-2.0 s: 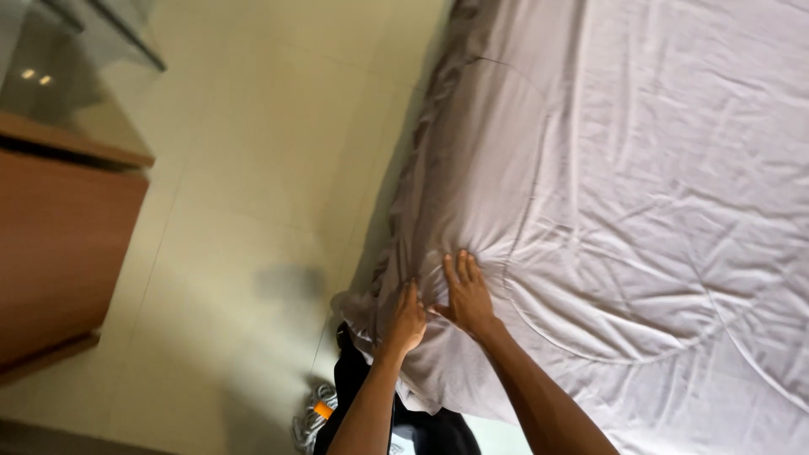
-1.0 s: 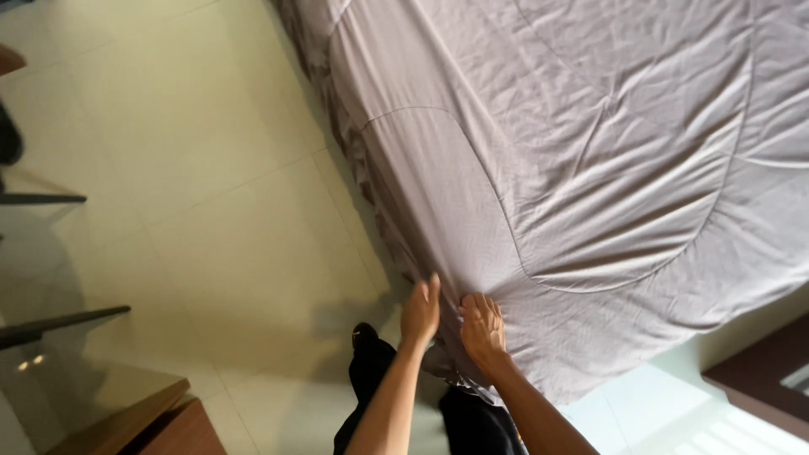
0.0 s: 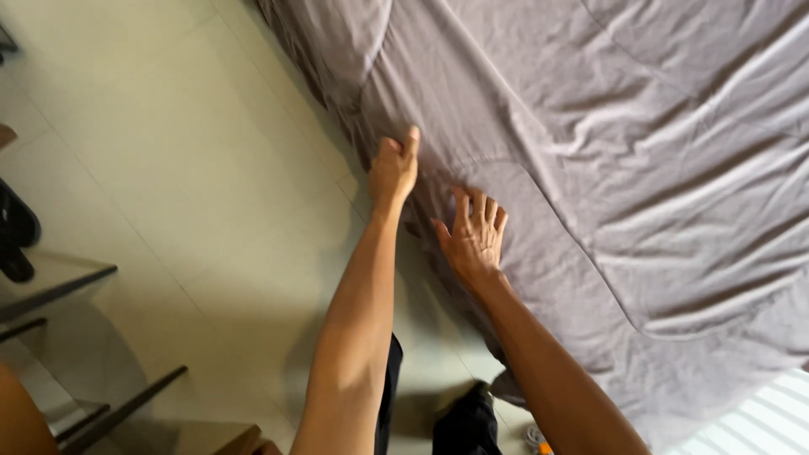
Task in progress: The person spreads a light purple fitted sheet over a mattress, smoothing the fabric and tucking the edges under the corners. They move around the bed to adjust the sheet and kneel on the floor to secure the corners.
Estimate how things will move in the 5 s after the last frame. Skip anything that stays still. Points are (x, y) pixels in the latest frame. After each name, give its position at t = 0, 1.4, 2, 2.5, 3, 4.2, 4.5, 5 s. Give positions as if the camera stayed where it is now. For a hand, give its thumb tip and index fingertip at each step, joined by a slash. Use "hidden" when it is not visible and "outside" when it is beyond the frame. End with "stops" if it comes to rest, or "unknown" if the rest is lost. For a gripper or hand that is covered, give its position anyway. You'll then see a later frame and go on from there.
light purple quilted bed sheet: (582, 164) (643, 284) (661, 284) (627, 293) (569, 289) (562, 308) (557, 282) (557, 278)
left hand: (411, 134)/(399, 152) outside/(610, 428) (619, 449)/(657, 440) (612, 431)/(633, 428) (549, 406)/(559, 400) (538, 402)/(531, 384) (497, 344)/(500, 327) (495, 355)/(502, 343)
right hand: (437, 222)/(456, 189) (604, 450)/(644, 442) (618, 452)/(666, 453) (617, 440)/(630, 443) (610, 434)/(622, 439) outside (516, 406)/(525, 400) (501, 374)/(525, 362)

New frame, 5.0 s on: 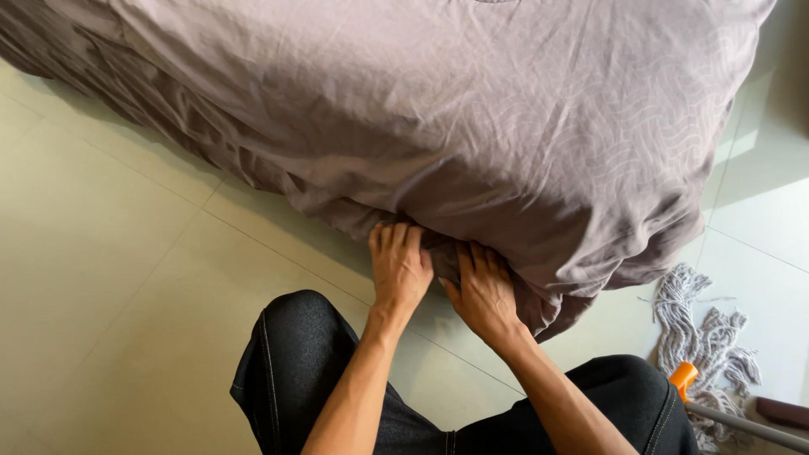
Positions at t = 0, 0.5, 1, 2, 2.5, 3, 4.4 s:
light purple quilted bed sheet: (442, 126) (447, 137) (446, 139) (451, 145) (450, 147) (408, 94) (410, 85)
left hand: (415, 252)/(414, 230) (445, 248)/(442, 225) (415, 222)/(416, 210) (416, 212)/(412, 219) (444, 249)/(431, 230) (438, 222)/(450, 211) (479, 269)/(498, 241)
right hand: (447, 283)/(464, 243) (454, 284)/(465, 244) (504, 252)/(499, 245) (514, 260)/(504, 267) (468, 289)/(493, 256) (538, 285)/(544, 255) (533, 277)/(595, 237)

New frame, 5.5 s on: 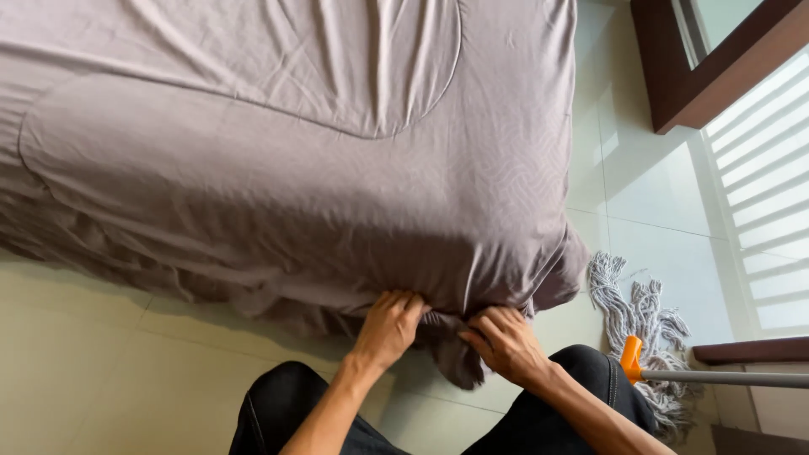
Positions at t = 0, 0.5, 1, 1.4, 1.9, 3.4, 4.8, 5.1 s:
light purple quilted bed sheet: (316, 158) (337, 164) (350, 177) (359, 159) (333, 153) (180, 104) (208, 140) (227, 149)
left hand: (426, 312)/(420, 314) (466, 326)/(459, 281) (445, 332)/(450, 324) (456, 322)/(456, 316) (313, 321)/(307, 308) (161, 264)/(157, 270) (245, 281)/(259, 263) (265, 282)/(263, 246)
right hand: (465, 338)/(472, 326) (504, 285)/(525, 265) (516, 296)/(520, 286) (518, 302)/(521, 287) (291, 288)/(288, 266) (199, 274)/(194, 260) (317, 299)/(324, 269) (320, 276)/(341, 260)

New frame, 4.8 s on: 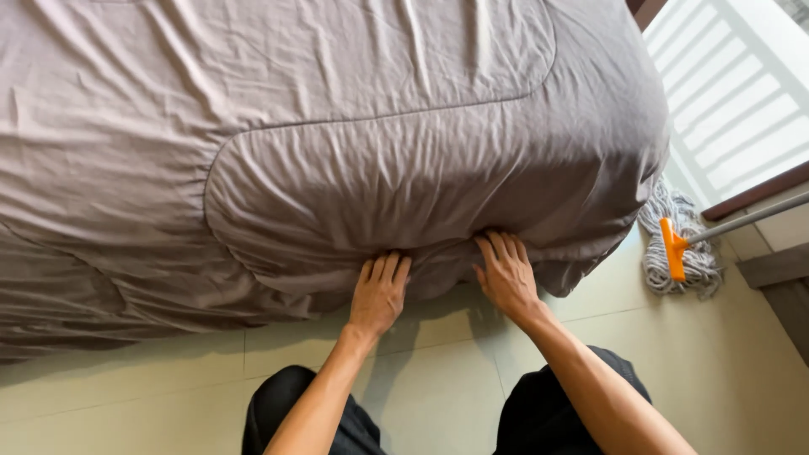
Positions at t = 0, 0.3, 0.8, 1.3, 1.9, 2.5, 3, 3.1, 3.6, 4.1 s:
light purple quilted bed sheet: (329, 152) (353, 154) (352, 148) (341, 140) (325, 128) (303, 149) (137, 153) (125, 140) outside outside
left hand: (401, 274)/(407, 253) (428, 265)/(413, 233) (440, 270)/(416, 233) (438, 243)/(443, 215) (437, 257)/(439, 248) (262, 279)/(242, 267) (69, 240)/(58, 216) (65, 234)/(59, 214) (28, 250)/(34, 235) (21, 288)/(23, 289)
right hand: (477, 263)/(480, 232) (470, 242)/(479, 222) (457, 272)/(479, 222) (459, 228)/(472, 204) (461, 226)/(464, 223) (336, 279)/(338, 269) (141, 257)/(108, 212) (141, 249)/(101, 212) (135, 241)/(111, 226) (112, 297)/(93, 284)

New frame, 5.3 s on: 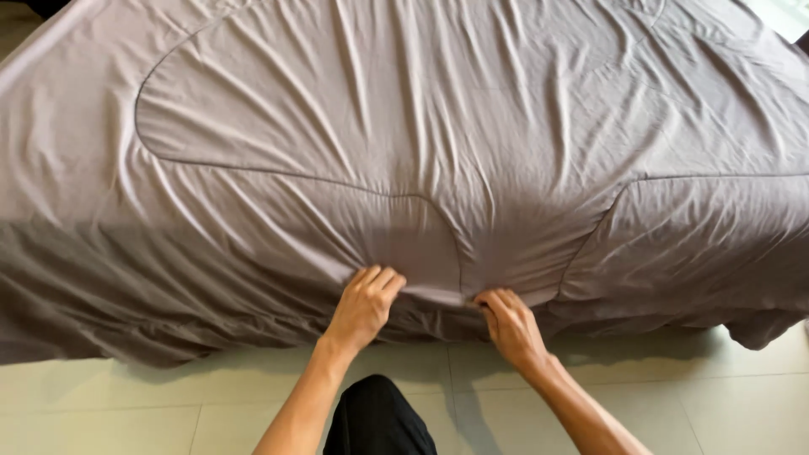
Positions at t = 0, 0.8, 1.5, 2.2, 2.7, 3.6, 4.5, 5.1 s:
light purple quilted bed sheet: (404, 177) (352, 181) (421, 161) (317, 176) (231, 183) (227, 227) (210, 213) (181, 207)
left hand: (390, 286)/(399, 278) (290, 267)/(301, 256) (299, 277)/(307, 262) (165, 256)/(165, 233) (148, 254)/(158, 240) (135, 305)/(149, 291) (75, 297)/(70, 284) outside
right hand: (484, 311)/(479, 303) (356, 266)/(349, 248) (362, 277)/(359, 268) (245, 277)/(237, 236) (234, 255)/(236, 246) (249, 314)/(256, 294) (245, 325)/(244, 317) (238, 336)/(241, 327)

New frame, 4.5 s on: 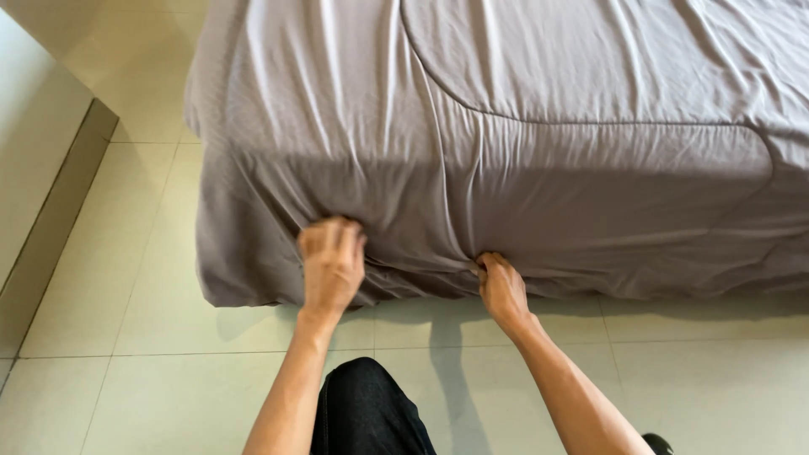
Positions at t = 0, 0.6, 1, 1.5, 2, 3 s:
light purple quilted bed sheet: (493, 152) (501, 141) (515, 141) (497, 145) (468, 146) (479, 92)
left hand: (359, 240)/(357, 226) (201, 217)/(199, 234) (221, 258)/(217, 278) (291, 221)/(262, 221) (280, 244)/(267, 252) (268, 202)/(266, 215)
right hand: (486, 271)/(480, 263) (484, 281)/(485, 273) (493, 302)/(488, 294) (412, 275)/(428, 231) (429, 271)/(417, 264) (301, 165)/(310, 154)

